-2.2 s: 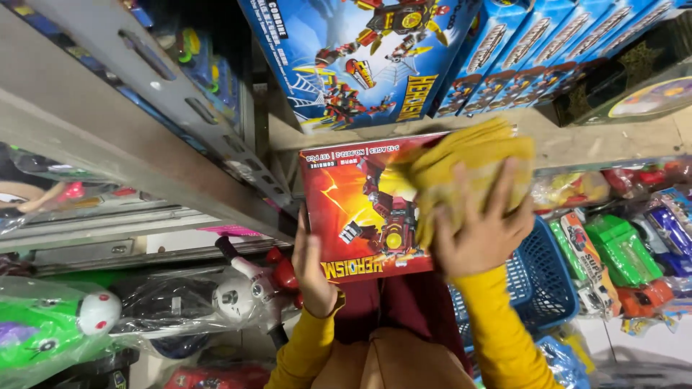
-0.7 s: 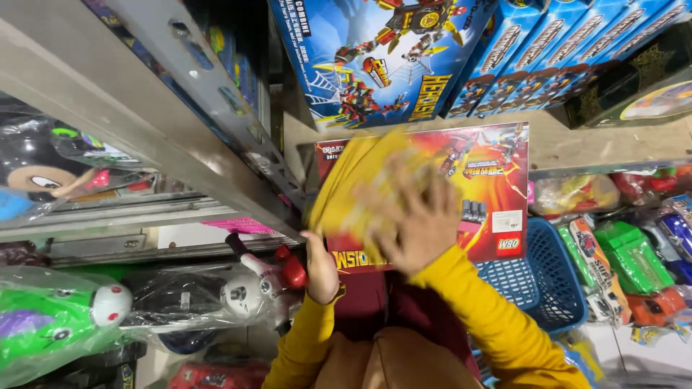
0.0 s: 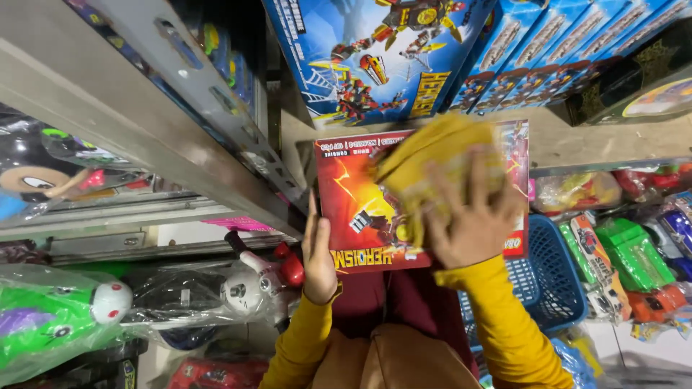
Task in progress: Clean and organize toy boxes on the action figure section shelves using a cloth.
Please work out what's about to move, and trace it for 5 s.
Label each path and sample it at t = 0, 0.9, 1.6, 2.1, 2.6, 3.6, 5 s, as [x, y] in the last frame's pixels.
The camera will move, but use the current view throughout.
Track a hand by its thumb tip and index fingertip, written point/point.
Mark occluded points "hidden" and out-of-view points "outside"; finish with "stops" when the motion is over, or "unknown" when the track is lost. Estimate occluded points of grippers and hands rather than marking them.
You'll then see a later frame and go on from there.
red Heroism toy box: [422, 197] [421, 199] [424, 195] [420, 196] [450, 218] [413, 183] [412, 185]
yellow striped cloth: [441, 171] [406, 233] [360, 188] [510, 177] [573, 213] [499, 150] [463, 132]
left hand: [322, 220]/[315, 190] [324, 224]/[310, 193] [327, 230]/[331, 208] [332, 228]/[319, 196] [343, 266]/[346, 237] [323, 200]/[318, 180] [332, 226]/[315, 193]
right hand: [411, 220]/[402, 176] [417, 254]/[415, 217] [371, 219]/[355, 180] [485, 209]/[506, 171] [572, 236]/[578, 194] [474, 197]/[493, 159] [443, 173]/[454, 131]

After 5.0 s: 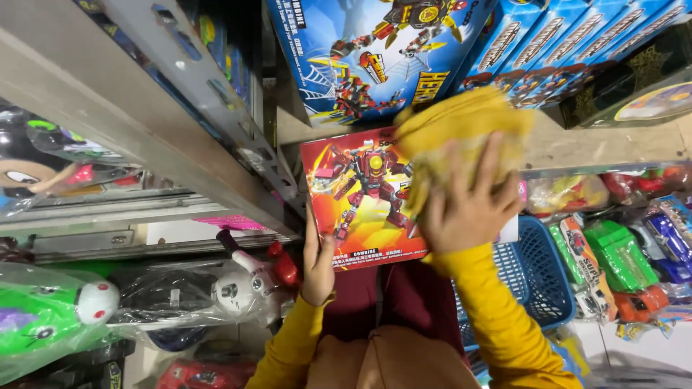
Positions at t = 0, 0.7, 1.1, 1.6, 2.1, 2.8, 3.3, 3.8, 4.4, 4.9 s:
red Heroism toy box: [411, 192] [428, 196] stops
yellow striped cloth: [463, 140] [426, 161] [339, 180] [423, 191] [400, 225] [469, 194] [416, 167] [379, 154] [414, 226] [473, 203]
left hand: [331, 232]/[314, 199] [335, 230]/[326, 198] [326, 233]/[331, 202] [333, 234]/[323, 203] [320, 235]/[301, 200] [326, 229]/[320, 199] [325, 230]/[323, 200] stops
right hand: [442, 180]/[454, 139] [424, 192]/[434, 149] [349, 217]/[334, 180] [419, 220]/[431, 182] [402, 267]/[393, 234] [448, 237]/[443, 202] [424, 193]/[433, 153] [388, 194]/[382, 149] [431, 256]/[430, 217] [438, 242]/[454, 205]

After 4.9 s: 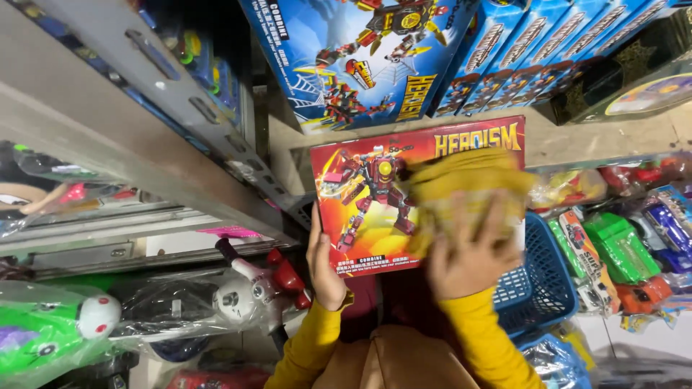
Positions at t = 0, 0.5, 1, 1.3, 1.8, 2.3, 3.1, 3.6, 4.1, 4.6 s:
red Heroism toy box: [419, 194] [419, 199] [423, 199] [422, 194] [425, 191] [424, 197] [427, 192] [423, 199] [394, 233] [374, 268]
yellow striped cloth: [467, 197] [349, 201] [493, 160] [501, 199] [352, 197] [477, 128] [430, 192] [381, 215] [516, 138] [505, 138]
left hand: [325, 236]/[321, 203] [308, 244]/[322, 218] [342, 233]/[324, 202] [335, 234]/[319, 203] [321, 238]/[326, 216] [337, 235]/[323, 206] [329, 235]/[325, 207] [337, 235]/[321, 205] [310, 263]/[295, 227] [281, 272]/[263, 237]
right hand: [434, 237]/[448, 199] [364, 241]/[346, 204] [460, 193]/[480, 156] [465, 234]/[483, 201] [374, 225]/[359, 187] [460, 169]/[473, 131] [409, 233]/[420, 191] [398, 239]/[402, 198] [534, 171]/[529, 144] [505, 175]/[498, 141]

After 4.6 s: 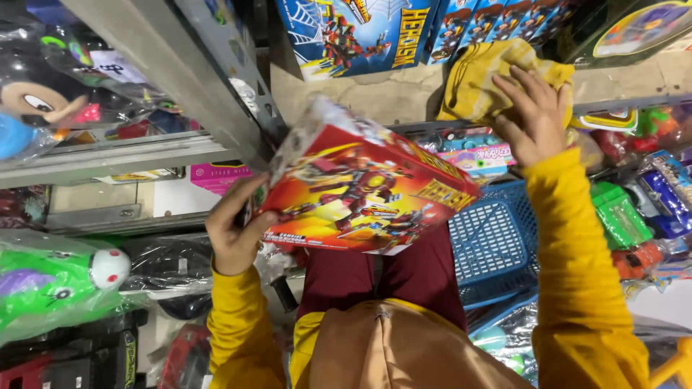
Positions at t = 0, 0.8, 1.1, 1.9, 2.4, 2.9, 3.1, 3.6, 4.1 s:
red Heroism toy box: [362, 189] [382, 2] outside outside outside outside stops
yellow striped cloth: [500, 84] [518, 92] [518, 92] [518, 92] [518, 92] [518, 92] [518, 92] [514, 93] [502, 177]
left hand: [273, 211]/[255, 176] [325, 93]/[276, 47] [315, 79]/[274, 48] [311, 77]/[283, 46] [339, 87]/[275, 49] [419, 134]/[403, 75] [438, 135]/[432, 82] [432, 135]/[435, 91] [396, 172]/[408, 130]
right hand: [499, 125]/[493, 89] [431, 91]/[481, 37] [410, 66]/[454, 24] [430, 60]/[430, 43] [459, 59]/[439, 33] [552, 106]/[525, 65] [478, 128]/[541, 71] [518, 119]/[506, 99] [515, 196]/[507, 178]

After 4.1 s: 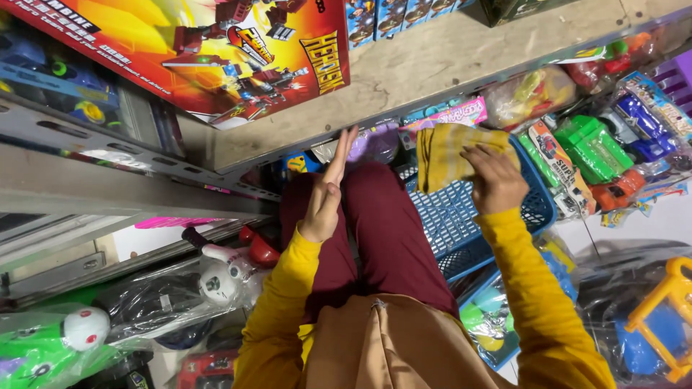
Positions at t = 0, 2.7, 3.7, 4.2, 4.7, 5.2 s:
yellow striped cloth: [460, 155] [434, 128] stops
bunch of blue Super Hero boxes: [400, 15] [400, 15] [400, 15] outside outside [462, 15]
left hand: [332, 188]/[343, 130] [427, 32]/outside [456, 91]/outside [389, 104]/[342, 39] [390, 143]/[341, 67] [368, 158]/[340, 83]

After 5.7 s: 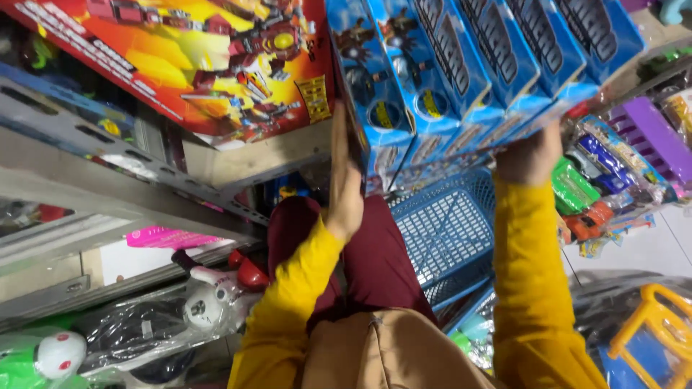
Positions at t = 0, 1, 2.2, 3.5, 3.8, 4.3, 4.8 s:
bunch of blue Super Hero boxes: [470, 86] [518, 172] [592, 255] [502, 248] [503, 243] [506, 229] [506, 229]
left hand: [361, 205]/[350, 146] [397, 236]/[378, 178] [493, 272]/[500, 246] [464, 220]/[457, 221] [466, 216]/[459, 220] [397, 164]/[392, 148] [354, 166]/[354, 158]
right hand: [561, 115]/[530, 113] [552, 223]/[538, 192] [578, 314]/[562, 285] [513, 287]/[496, 275] [518, 272]/[526, 270] [419, 176]/[442, 145] [398, 178]/[397, 155]

